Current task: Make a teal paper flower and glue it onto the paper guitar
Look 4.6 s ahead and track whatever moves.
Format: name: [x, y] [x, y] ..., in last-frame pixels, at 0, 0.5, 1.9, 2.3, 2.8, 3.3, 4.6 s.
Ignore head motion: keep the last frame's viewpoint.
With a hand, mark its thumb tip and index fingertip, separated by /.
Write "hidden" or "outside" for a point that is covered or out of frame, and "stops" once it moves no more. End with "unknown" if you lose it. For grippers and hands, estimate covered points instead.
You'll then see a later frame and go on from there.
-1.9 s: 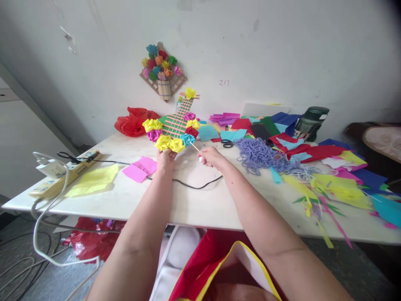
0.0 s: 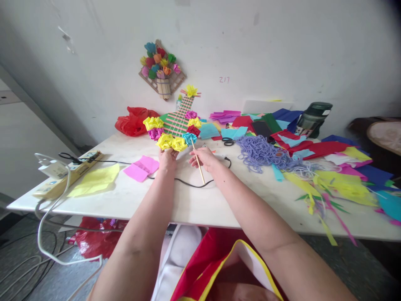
green paper guitar with flowers: [176, 125] [177, 124] [179, 124] [179, 124] [179, 125] [180, 124] [188, 108]
thin wooden stick: [198, 162] [198, 162] [204, 164] [204, 164] [202, 165] [202, 165] [241, 153]
left hand: [174, 145]/[167, 139] [174, 145]/[169, 140] [175, 145]/[168, 139] [175, 146]/[168, 140] [177, 146]/[170, 140] [178, 146]/[170, 139] [188, 126]/[181, 121]
right hand: [193, 151]/[190, 154] [191, 152]/[193, 154] [196, 149]/[195, 139] [197, 150]/[195, 142] [197, 150]/[195, 142] [198, 148]/[197, 142] [232, 141]/[233, 144]

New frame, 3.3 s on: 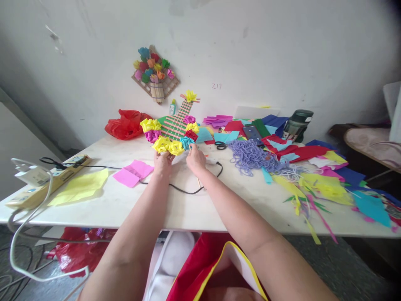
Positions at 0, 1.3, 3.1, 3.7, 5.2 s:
green paper guitar with flowers: [173, 128] [181, 113] [197, 109] [202, 112] [204, 111]
thin wooden stick: [195, 169] [233, 156] [232, 162] stops
left hand: [170, 151]/[163, 144] [181, 130]/[174, 125] [189, 132]/[185, 123] [194, 132]/[190, 124] [196, 132]/[193, 125]
right hand: [191, 153]/[189, 146] [224, 145]/[226, 148] [273, 144]/[275, 144] [259, 144]/[256, 139] [259, 144]/[258, 140]

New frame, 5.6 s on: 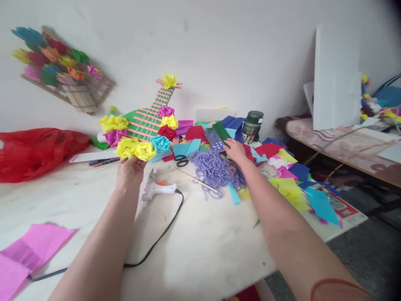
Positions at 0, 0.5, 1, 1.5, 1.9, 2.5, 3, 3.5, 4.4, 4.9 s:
green paper guitar with flowers: [145, 124] [135, 123] [129, 131] [130, 134] [130, 136] [132, 135] [135, 134] [136, 135] [134, 132] [134, 132]
thin wooden stick: [197, 180] [197, 180] [193, 175] [186, 168] [181, 163] stops
left hand: [141, 155]/[133, 146] [132, 154]/[121, 145] [128, 165]/[118, 157] [128, 165]/[118, 158] [130, 168]/[120, 166] stops
right hand: [225, 146]/[223, 142] [180, 161]/[178, 163] [183, 177]/[181, 172] [176, 161]/[174, 162] [170, 158]/[172, 163] [166, 157]/[166, 161] [164, 157]/[171, 167] [164, 155]/[175, 167] [165, 158]/[162, 162] [164, 157]/[167, 165]

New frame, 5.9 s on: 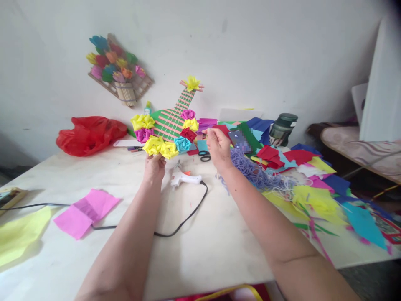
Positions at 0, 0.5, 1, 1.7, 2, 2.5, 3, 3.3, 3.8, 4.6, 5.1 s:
thin wooden stick: [210, 137] [205, 153] [196, 162] [199, 168] [198, 167] [197, 169] [194, 171] [193, 171] [194, 171] [193, 171] [190, 173]
right hand: [210, 128]/[201, 132] [200, 148]/[196, 151] [191, 156]/[189, 162] [189, 157]/[189, 164] [190, 157]/[189, 164] [189, 157]/[188, 161] [188, 156]/[187, 160] [187, 157]/[189, 160] [187, 156]/[189, 159] [185, 158]/[190, 160] [184, 153]/[186, 159]

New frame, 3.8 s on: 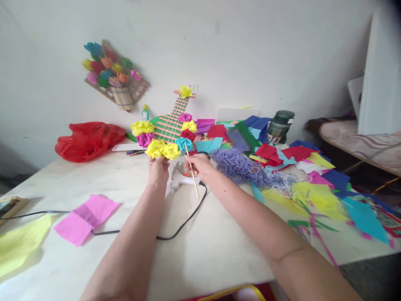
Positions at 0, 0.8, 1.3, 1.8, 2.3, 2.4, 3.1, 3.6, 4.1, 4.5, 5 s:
green paper guitar with flowers: [168, 129] [170, 130] [168, 128] [171, 131] [168, 130] [166, 131] [162, 127] [164, 128] [166, 129] [161, 133] [162, 135]
thin wooden stick: [192, 172] [191, 172] [188, 174] [192, 172] [190, 173] [189, 174] [192, 170] [202, 161] [208, 162] [212, 162] [217, 165]
left hand: [166, 157]/[158, 151] [168, 157]/[161, 152] [167, 156]/[160, 152] [168, 158]/[161, 152] [167, 158]/[159, 152] [165, 158]/[157, 152] [163, 155]/[154, 152] [162, 157]/[153, 152] [160, 158]/[154, 154] [157, 158]/[149, 157] [160, 161]/[152, 156]
right hand: [185, 157]/[188, 160] [184, 160]/[188, 161] [182, 155]/[184, 160] [186, 156]/[189, 159] [185, 157]/[186, 162] [184, 158]/[184, 163] [188, 153]/[188, 159] [195, 148]/[194, 154] unknown

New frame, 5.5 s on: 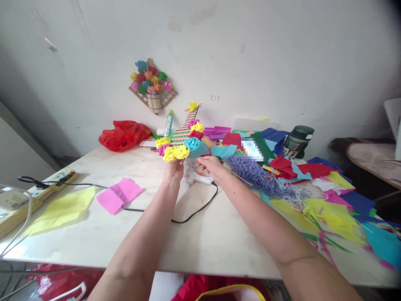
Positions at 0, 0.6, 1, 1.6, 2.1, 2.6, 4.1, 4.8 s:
green paper guitar with flowers: [182, 137] [185, 136] [183, 139] [183, 139] [169, 144] [160, 148] [157, 149] [157, 149]
left hand: [180, 158]/[176, 151] [184, 156]/[180, 149] [186, 159]/[180, 152] [185, 158]/[179, 155] [176, 161]/[169, 159] [171, 163]/[164, 162] [145, 162]/[146, 157] [164, 159]/[161, 156]
right hand: [198, 159]/[197, 162] [193, 153]/[193, 155] [194, 156]/[194, 154] [194, 157]/[194, 154] [183, 154]/[183, 153] [175, 155]/[175, 153] [187, 144]/[186, 143] [198, 164]/[201, 166]

